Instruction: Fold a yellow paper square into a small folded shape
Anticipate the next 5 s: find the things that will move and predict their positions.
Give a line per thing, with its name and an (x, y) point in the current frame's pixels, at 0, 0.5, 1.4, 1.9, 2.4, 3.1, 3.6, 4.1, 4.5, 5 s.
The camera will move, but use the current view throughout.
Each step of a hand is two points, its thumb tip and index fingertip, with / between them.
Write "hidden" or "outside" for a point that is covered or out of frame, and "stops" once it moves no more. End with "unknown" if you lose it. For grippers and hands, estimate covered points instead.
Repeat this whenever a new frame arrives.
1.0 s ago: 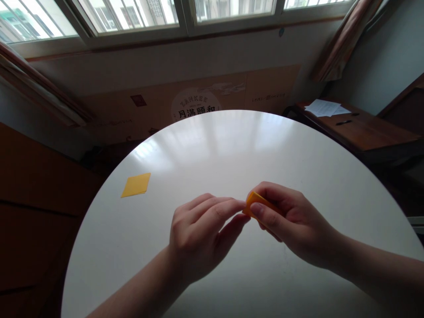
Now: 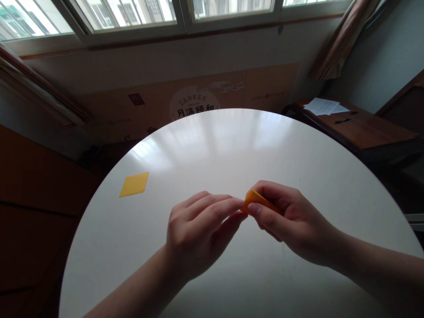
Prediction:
folded yellow paper: (256, 199) (256, 199) (255, 222) (258, 224) (258, 224) (258, 226) (257, 227) (257, 226) stops
left hand: (243, 215)/(249, 208) (243, 216)/(250, 209) (249, 210)/(241, 213) (235, 209)/(241, 205) (238, 211)/(244, 207) (237, 214)/(245, 209) (239, 214)/(246, 208) (238, 214)/(245, 208) (242, 216)/(243, 206) (248, 214)/(245, 215)

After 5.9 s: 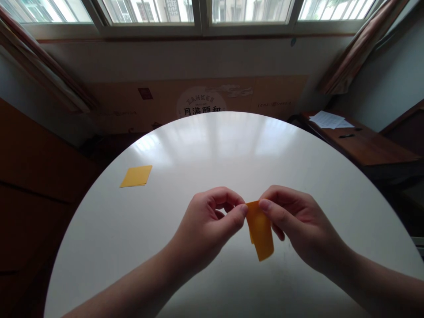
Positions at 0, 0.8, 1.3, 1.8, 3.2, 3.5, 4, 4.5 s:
folded yellow paper: (260, 230) (266, 232) (270, 236) (270, 234) (257, 224) (253, 233) (234, 203) (240, 213)
left hand: (252, 214)/(248, 216) (245, 209)/(247, 206) (249, 220)/(254, 216) (247, 220)/(253, 215) (244, 208)/(240, 214) (245, 207)/(245, 212) (227, 184)/(225, 192) (233, 194)/(234, 199)
right hand: (258, 202)/(259, 222) (254, 209)/(259, 220) (252, 215)/(255, 224) (248, 217)/(251, 225) (254, 201)/(252, 219) (244, 211)/(245, 226) (244, 206)/(245, 218) (251, 214)/(242, 183)

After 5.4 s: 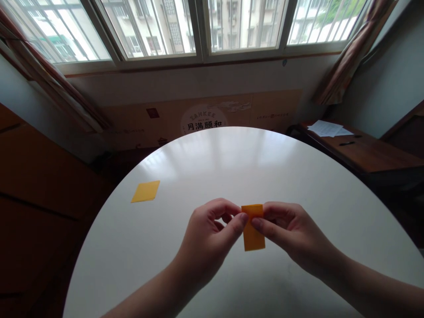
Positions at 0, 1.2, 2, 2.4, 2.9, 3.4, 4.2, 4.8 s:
right hand: (251, 225)/(246, 227) (251, 222)/(252, 228) (250, 221)/(248, 227) (250, 221)/(248, 225) (250, 226)/(245, 223) (250, 225)/(246, 223) (250, 226)/(252, 221) (255, 217)/(255, 222)

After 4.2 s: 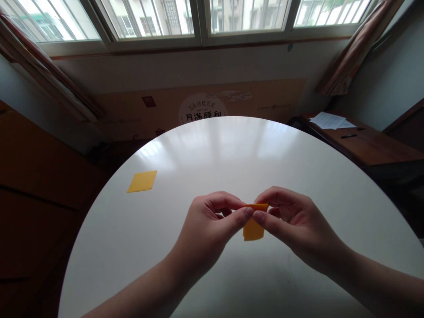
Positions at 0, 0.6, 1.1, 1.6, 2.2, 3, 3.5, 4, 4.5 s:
folded yellow paper: (254, 223) (253, 223) (254, 225) (252, 221) (250, 216) (243, 211) (242, 215) (263, 214) (252, 222)
left hand: (258, 211)/(252, 216) (255, 208)/(249, 216) (255, 209)/(250, 217) (255, 206)/(249, 215) (252, 204)/(246, 213) (245, 197)/(240, 204) (235, 192)/(233, 197) (242, 192)/(247, 208) (256, 210)/(245, 223)
right hand: (251, 218)/(253, 213) (256, 209)/(256, 214) (259, 207)/(256, 215) (253, 213)/(251, 217) (255, 203)/(252, 208) (249, 210)/(248, 218) (256, 211)/(249, 185) (263, 208)/(271, 217) (256, 211)/(258, 221)

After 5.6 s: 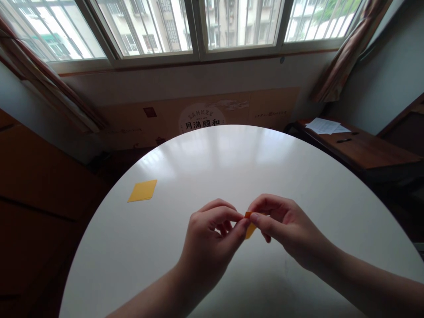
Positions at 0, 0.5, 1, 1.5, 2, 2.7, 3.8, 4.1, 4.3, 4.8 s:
folded yellow paper: (249, 224) (251, 219) (251, 221) (246, 220) (248, 216) (246, 216) (249, 217) (249, 216) (250, 217) (251, 224)
left hand: (249, 219)/(248, 230) (244, 220)/(248, 230) (245, 220)/(248, 230) (245, 209)/(240, 223) (250, 215)/(245, 221) (246, 212)/(242, 222) (246, 214)/(245, 222) (248, 214)/(246, 222) (249, 213)/(247, 223) (246, 212)/(244, 216)
right hand: (246, 218)/(246, 222) (253, 218)/(250, 221) (257, 213)/(251, 219) (246, 219)/(240, 216) (246, 214)/(246, 217) (245, 217)/(241, 214) (245, 218)/(241, 211) (245, 219)/(241, 211) (246, 218)/(242, 212) (245, 219)/(253, 226)

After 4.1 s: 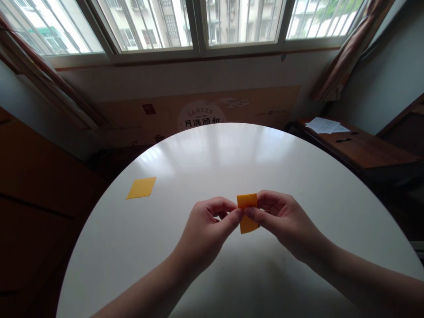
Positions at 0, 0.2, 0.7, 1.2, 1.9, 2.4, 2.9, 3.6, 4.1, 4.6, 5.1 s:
folded yellow paper: (248, 213) (249, 214) (250, 220) (247, 219) (247, 218) (248, 217) (243, 214) (244, 210) (248, 214) (246, 228) (218, 194)
left hand: (247, 211)/(245, 219) (248, 209)/(246, 219) (245, 208)/(243, 212) (243, 207)/(238, 218) (244, 210)/(239, 222) (244, 210)/(238, 221) (237, 203)/(232, 215) (239, 203)/(234, 214) (239, 202)/(237, 209) (243, 207)/(236, 219) (214, 182)/(208, 190)
right hand: (244, 216)/(240, 208) (245, 214)/(241, 208) (244, 216)/(252, 222) (245, 211)/(248, 221) (247, 204)/(244, 207) (250, 203)/(251, 210) (244, 206)/(240, 208) (240, 209)/(238, 213) (244, 207)/(236, 218) (241, 217)/(244, 235) (253, 197)/(257, 212)

